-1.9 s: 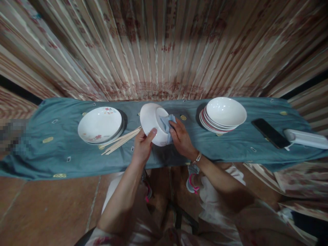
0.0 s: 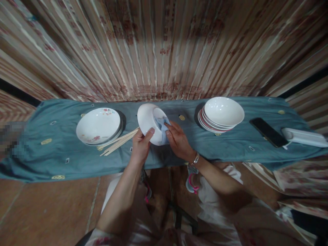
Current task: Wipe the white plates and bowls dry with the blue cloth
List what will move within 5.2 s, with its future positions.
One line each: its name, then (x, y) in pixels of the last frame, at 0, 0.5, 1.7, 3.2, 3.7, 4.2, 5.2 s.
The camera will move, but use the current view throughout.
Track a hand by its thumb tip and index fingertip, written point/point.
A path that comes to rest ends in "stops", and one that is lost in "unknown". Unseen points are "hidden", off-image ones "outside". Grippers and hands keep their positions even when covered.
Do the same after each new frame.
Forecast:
white floral plate: (153, 124) (161, 125) (165, 119) (166, 124) stops
blue cloth: (163, 126) (167, 121) (178, 134) (166, 149) (143, 143) (128, 131) (128, 135)
left hand: (155, 129)/(154, 127) (165, 132)/(164, 130) (168, 135)/(174, 126) (154, 139)/(152, 123) (113, 136)/(90, 125) (93, 140)/(83, 133) (96, 141)/(69, 133)
right hand: (167, 132)/(163, 124) (169, 129)/(164, 118) (175, 127)/(175, 132) (163, 143)/(164, 148) (142, 140)/(142, 141) (117, 124)/(126, 128) (125, 126)/(128, 131)

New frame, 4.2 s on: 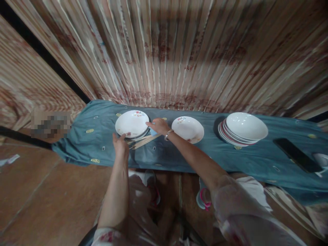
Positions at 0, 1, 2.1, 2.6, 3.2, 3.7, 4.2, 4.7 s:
white floral plate: (132, 124) (136, 121) (184, 126) (187, 128) (192, 129) (196, 131) (192, 126) (190, 125)
blue cloth: (153, 131) (155, 134) (212, 126) (192, 128) (193, 123) (186, 124) (179, 125) (191, 118)
left hand: (127, 134)/(120, 127) (133, 134)/(115, 124) (178, 137)/(174, 135) (183, 139)/(179, 134) (189, 141)/(185, 134) (190, 142)/(187, 135) (186, 138)/(182, 131) (186, 137)/(181, 130)
right hand: (147, 123)/(151, 128) (154, 126)/(155, 131) (221, 120)/(214, 124) (193, 132)/(191, 127) (194, 129)/(193, 121) (190, 130)/(186, 121) (183, 132)/(176, 125) (194, 130)/(188, 121)

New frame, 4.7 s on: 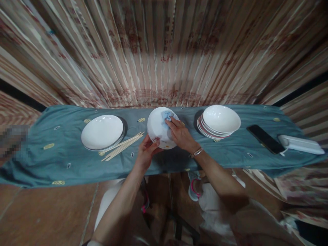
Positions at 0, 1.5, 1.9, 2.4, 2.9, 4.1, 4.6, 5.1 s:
white floral plate: (163, 128) (173, 131) (166, 128) (161, 126) (161, 126) (161, 125) (172, 131) (168, 132)
blue cloth: (168, 118) (166, 115) (172, 115) (170, 127) (159, 139) (160, 138) (158, 127) (168, 117)
left hand: (161, 142)/(157, 133) (167, 144)/(165, 135) (162, 142)/(160, 132) (158, 140)/(155, 129) (157, 139)/(155, 132) (156, 139)/(154, 131) (164, 143)/(163, 135) (164, 145)/(162, 135)
right hand: (171, 130)/(165, 121) (167, 129)/(164, 114) (173, 128)/(171, 117) (174, 132)/(169, 129) (165, 141)/(157, 141) (166, 140)/(158, 141) (162, 134)/(155, 123) (171, 127)/(167, 114)

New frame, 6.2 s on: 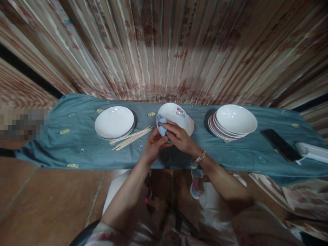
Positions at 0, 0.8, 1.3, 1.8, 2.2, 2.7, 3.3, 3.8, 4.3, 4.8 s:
white floral plate: (173, 122) (166, 119) (165, 122) (166, 121) (173, 125) (179, 131) (175, 130) (167, 123) (166, 122) (169, 128)
blue cloth: (162, 126) (166, 138) (176, 131) (165, 139) (162, 129) (169, 120) (182, 120) (178, 123) (178, 125) (180, 122)
left hand: (169, 138)/(166, 126) (157, 130)/(157, 128) (160, 132)/(158, 128) (159, 133)/(158, 129) (164, 136)/(165, 130) (170, 140)/(171, 133) (169, 139)/(169, 132) (163, 136)/(160, 126) (170, 141)/(160, 129) (160, 134)/(163, 128)
right hand: (167, 132)/(158, 125) (168, 143)/(162, 140) (180, 136)/(173, 135) (169, 143)/(161, 141) (166, 138)/(155, 127) (171, 127)/(165, 112) (185, 120)/(185, 115) (182, 124)/(183, 127) (178, 125)/(178, 125) (182, 124)/(180, 123)

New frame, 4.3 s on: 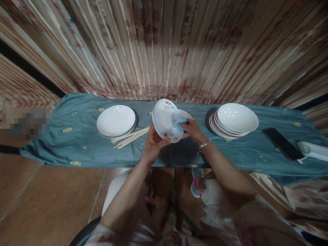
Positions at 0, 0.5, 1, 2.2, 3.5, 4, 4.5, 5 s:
white floral plate: (168, 121) (170, 126) (165, 121) (168, 123) (174, 122) (173, 126) (175, 123) (173, 133)
blue cloth: (179, 124) (181, 121) (179, 123) (183, 119) (191, 115) (198, 109) (195, 111) (169, 119)
left hand: (171, 139)/(161, 127) (162, 132)/(164, 126) (161, 133)/(159, 125) (160, 132)/(162, 131) (176, 143)/(177, 133) (182, 139)/(185, 135) (176, 127)/(176, 127) (178, 129)/(175, 131)
right hand: (179, 124)/(179, 124) (183, 122)/(181, 122) (177, 124)/(179, 126) (183, 120)/(183, 122) (191, 117)/(191, 119) (195, 109)/(194, 117) (198, 111)/(194, 95) (174, 129)/(166, 111)

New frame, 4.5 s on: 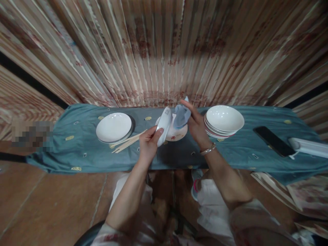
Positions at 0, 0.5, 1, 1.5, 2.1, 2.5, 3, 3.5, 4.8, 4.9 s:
white floral plate: (164, 126) (161, 135) (163, 139) (167, 134) (165, 135) (165, 136) (166, 134) (165, 133) (168, 132) (168, 132)
blue cloth: (181, 115) (157, 123) (160, 124) (168, 119) (168, 120) (171, 118) (176, 115) (177, 115) (182, 115) (182, 115)
left hand: (164, 129)/(165, 130) (164, 132)/(164, 133) (166, 132)/(169, 133) (169, 131)/(172, 135) stops
right hand: (182, 114)/(179, 101) (161, 131)/(153, 116) (165, 130)/(161, 111) (173, 125)/(165, 112) (172, 125)/(165, 112) (174, 125)/(169, 111) (177, 121)/(173, 109) (176, 118)/(173, 110) unknown

